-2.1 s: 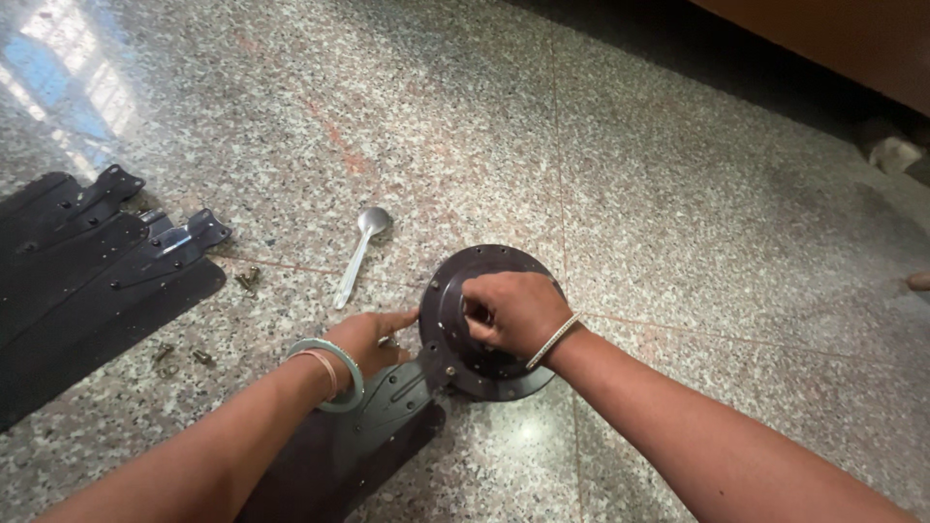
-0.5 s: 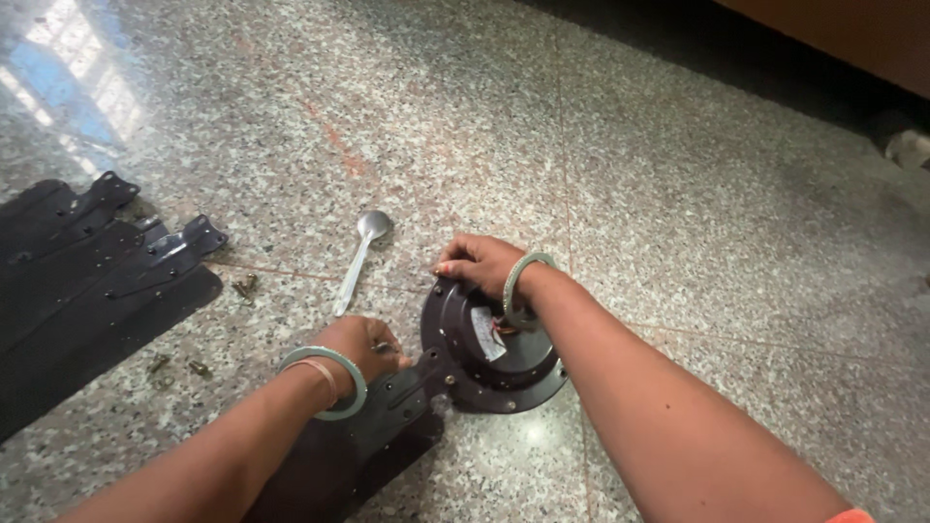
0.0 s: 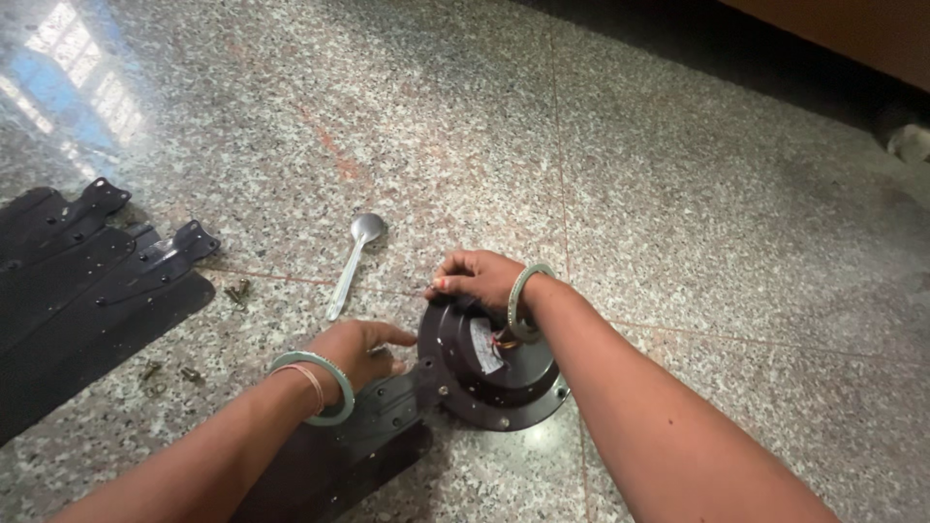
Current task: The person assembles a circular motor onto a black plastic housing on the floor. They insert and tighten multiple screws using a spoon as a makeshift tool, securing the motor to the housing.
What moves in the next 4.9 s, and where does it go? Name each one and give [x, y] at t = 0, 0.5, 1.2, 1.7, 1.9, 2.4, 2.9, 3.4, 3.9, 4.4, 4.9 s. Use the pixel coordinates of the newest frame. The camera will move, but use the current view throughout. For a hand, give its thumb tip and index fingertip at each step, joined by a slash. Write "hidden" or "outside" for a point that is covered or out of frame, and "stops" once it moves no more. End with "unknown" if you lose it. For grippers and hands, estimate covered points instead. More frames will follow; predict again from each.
round black fan motor: [491, 357] [494, 371] [497, 374] [497, 377] [498, 376] [496, 385] [493, 361] stops
black fan blade: [327, 465] [299, 466] [265, 464] [269, 463] [265, 463] [269, 455] [271, 460] [263, 466] [267, 467] [273, 466] [279, 467]
left hand: [402, 371]/[414, 341] [398, 370]/[410, 351] [425, 431]/[409, 341] [424, 421]/[415, 336] [422, 420]/[413, 339] [419, 430]/[415, 340] stops
right hand: [443, 284]/[441, 288] [442, 296]/[440, 298] [445, 301]/[443, 302] [441, 306]/[439, 308] [440, 305]/[437, 308] [434, 325]/[432, 326] [432, 359]/[431, 345] [428, 377]/[424, 350] [423, 355]/[424, 351] [425, 373]/[428, 368] [424, 373]/[426, 365]

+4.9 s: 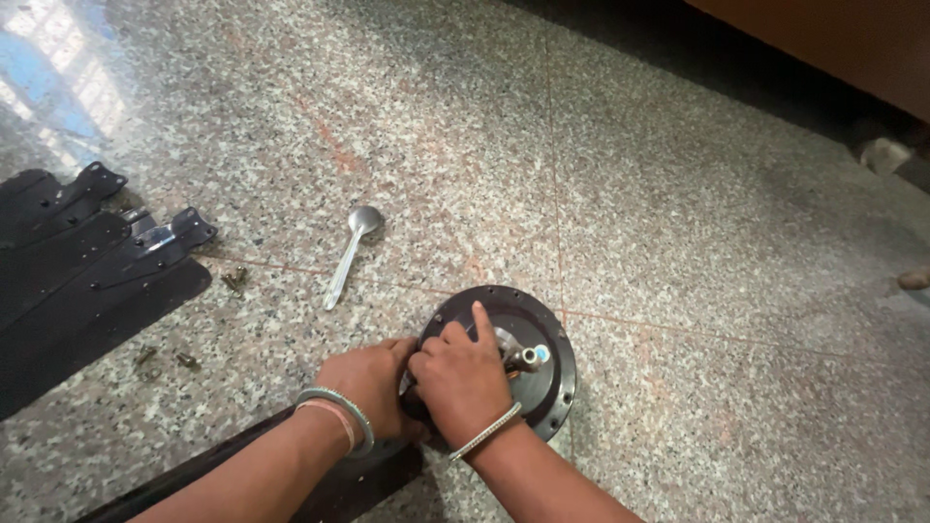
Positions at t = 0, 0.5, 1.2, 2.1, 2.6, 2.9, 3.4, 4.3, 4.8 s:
black fan blade: [273, 477] [272, 480] [273, 479] [276, 480] [278, 473] [282, 466] [281, 465] [271, 460] [272, 456]
left hand: [420, 439]/[410, 346] [422, 433]/[406, 355] [424, 436]/[407, 355] [426, 437]/[411, 349] [422, 438]/[410, 355] [422, 439]/[412, 349] [420, 439]/[407, 358] [409, 392]/[412, 380] [410, 391]/[413, 377]
right hand: [421, 380]/[423, 372] [419, 387]/[427, 371] [418, 392]/[433, 364] [428, 378]/[436, 372] [423, 373]/[430, 366] [422, 390]/[427, 363] [428, 402]/[428, 383] [431, 399]/[434, 382] [436, 362]/[431, 365]

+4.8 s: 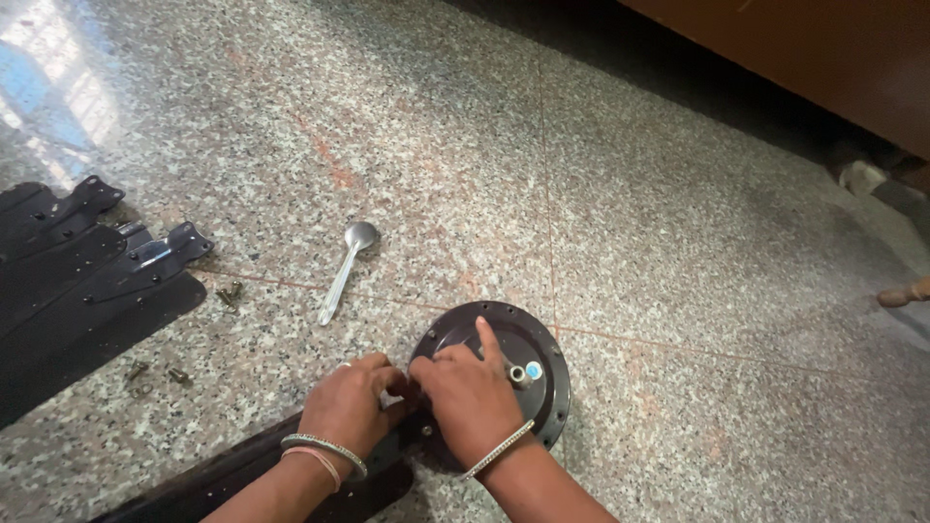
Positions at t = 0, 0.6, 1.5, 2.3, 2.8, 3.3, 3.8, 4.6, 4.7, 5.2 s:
metal spoon: [346, 266] [346, 266] [474, 300] [499, 355] [487, 355] [508, 367] [508, 367] [519, 371] [519, 371] [493, 344]
right hand: [430, 382]/[425, 384] [365, 328]/[324, 304] [422, 341]/[424, 343] [443, 394]/[451, 396] [426, 409]/[432, 400] [431, 408]/[422, 392] [431, 403]/[437, 404] [435, 406]/[447, 394] [426, 399]/[426, 372] [438, 397]/[436, 393]

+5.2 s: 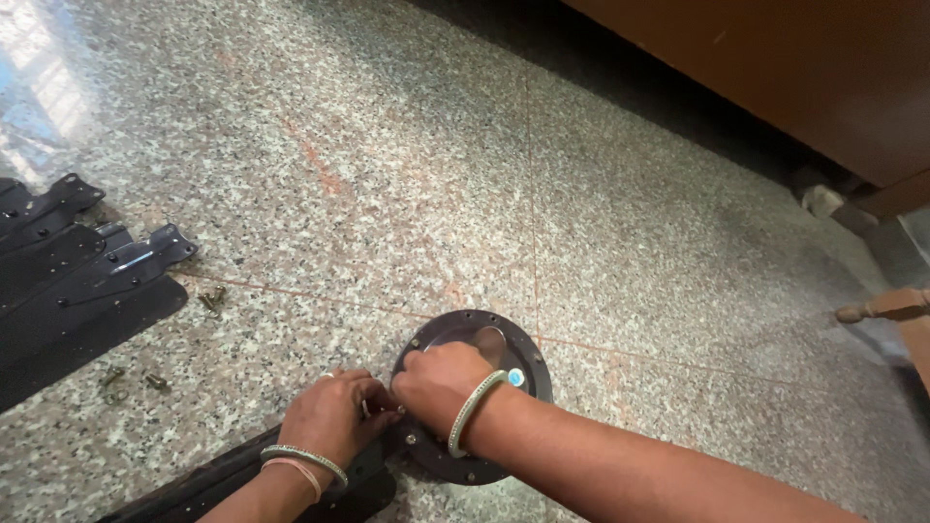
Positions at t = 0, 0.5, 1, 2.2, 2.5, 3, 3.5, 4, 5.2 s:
left hand: [392, 417]/[380, 411] [389, 414]/[380, 410] [385, 412]/[380, 403] [388, 414]/[381, 400] [388, 416]/[382, 399] [386, 412]/[381, 398] [376, 416]/[377, 400] [382, 408]/[384, 392] [397, 415]/[392, 399]
right hand: [422, 403]/[420, 399] [422, 406]/[429, 403] [407, 412]/[413, 402] [408, 404]/[405, 394] [410, 402]/[411, 400] [409, 404]/[417, 397] [411, 414]/[415, 411] [394, 404]/[396, 400] [448, 406]/[448, 395]

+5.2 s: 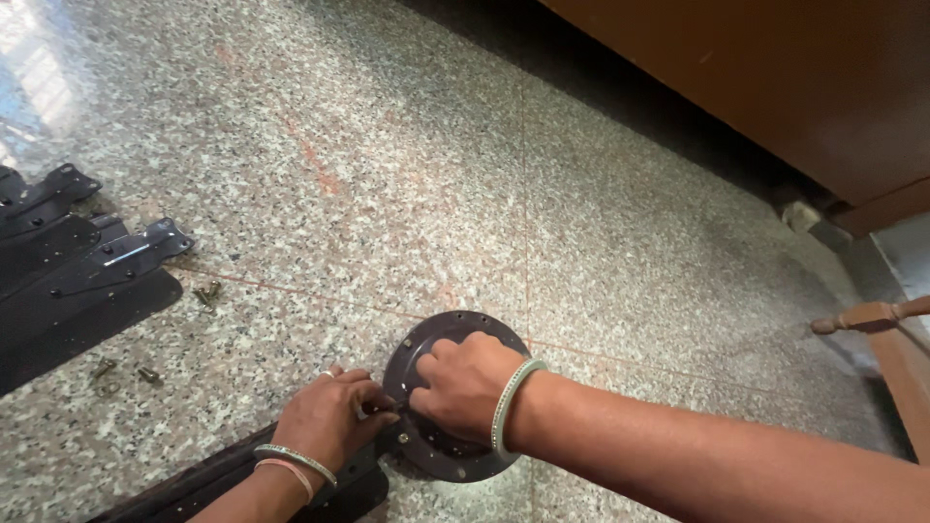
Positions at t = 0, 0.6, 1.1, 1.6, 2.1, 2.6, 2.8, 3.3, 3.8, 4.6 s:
right hand: [443, 411]/[443, 400] [426, 415]/[437, 408] [413, 413]/[407, 413] [409, 414]/[412, 408] [409, 413]/[402, 405] [386, 423]/[396, 407] [380, 426]/[397, 406] [433, 405]/[425, 404] [420, 412]/[419, 404] [430, 418]/[440, 414]

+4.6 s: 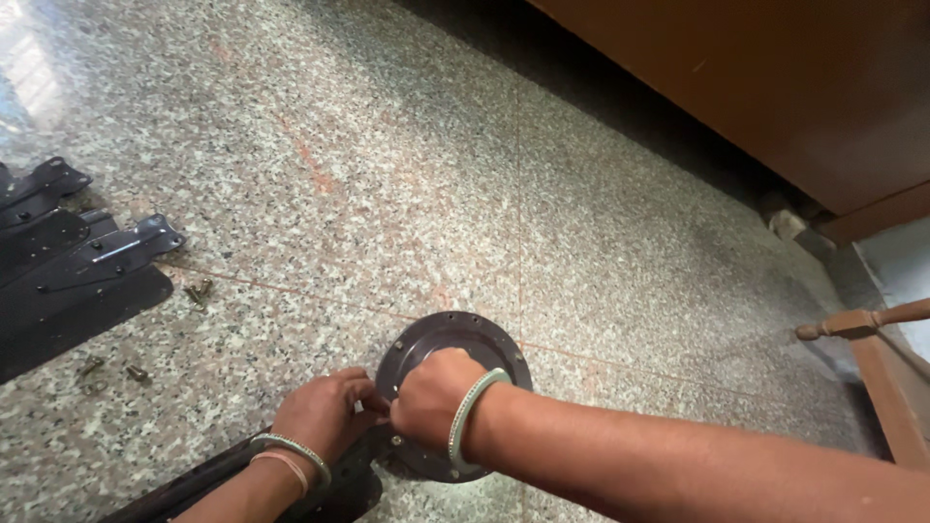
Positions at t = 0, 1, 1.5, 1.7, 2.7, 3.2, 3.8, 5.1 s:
black fan blade: [232, 485] [239, 489] [289, 496] [300, 498] [306, 498] [302, 490] [288, 493] [295, 489]
metal spoon: hidden [383, 410] [375, 432] [373, 432] [373, 432] [455, 302] [459, 327] [468, 316]
left hand: [381, 419]/[380, 408] [378, 412]/[381, 391] [377, 423]/[369, 404] [369, 421]/[364, 407] [356, 436]/[348, 415] [359, 426]/[342, 407] [358, 415]/[335, 399] [364, 410]/[337, 399]
right hand: [423, 420]/[432, 416] [413, 404]/[409, 399] [397, 412]/[398, 413] [392, 412]/[397, 417] [400, 428]/[389, 411] [459, 324]/[475, 321] [464, 338]/[475, 330] [466, 329]/[479, 329]

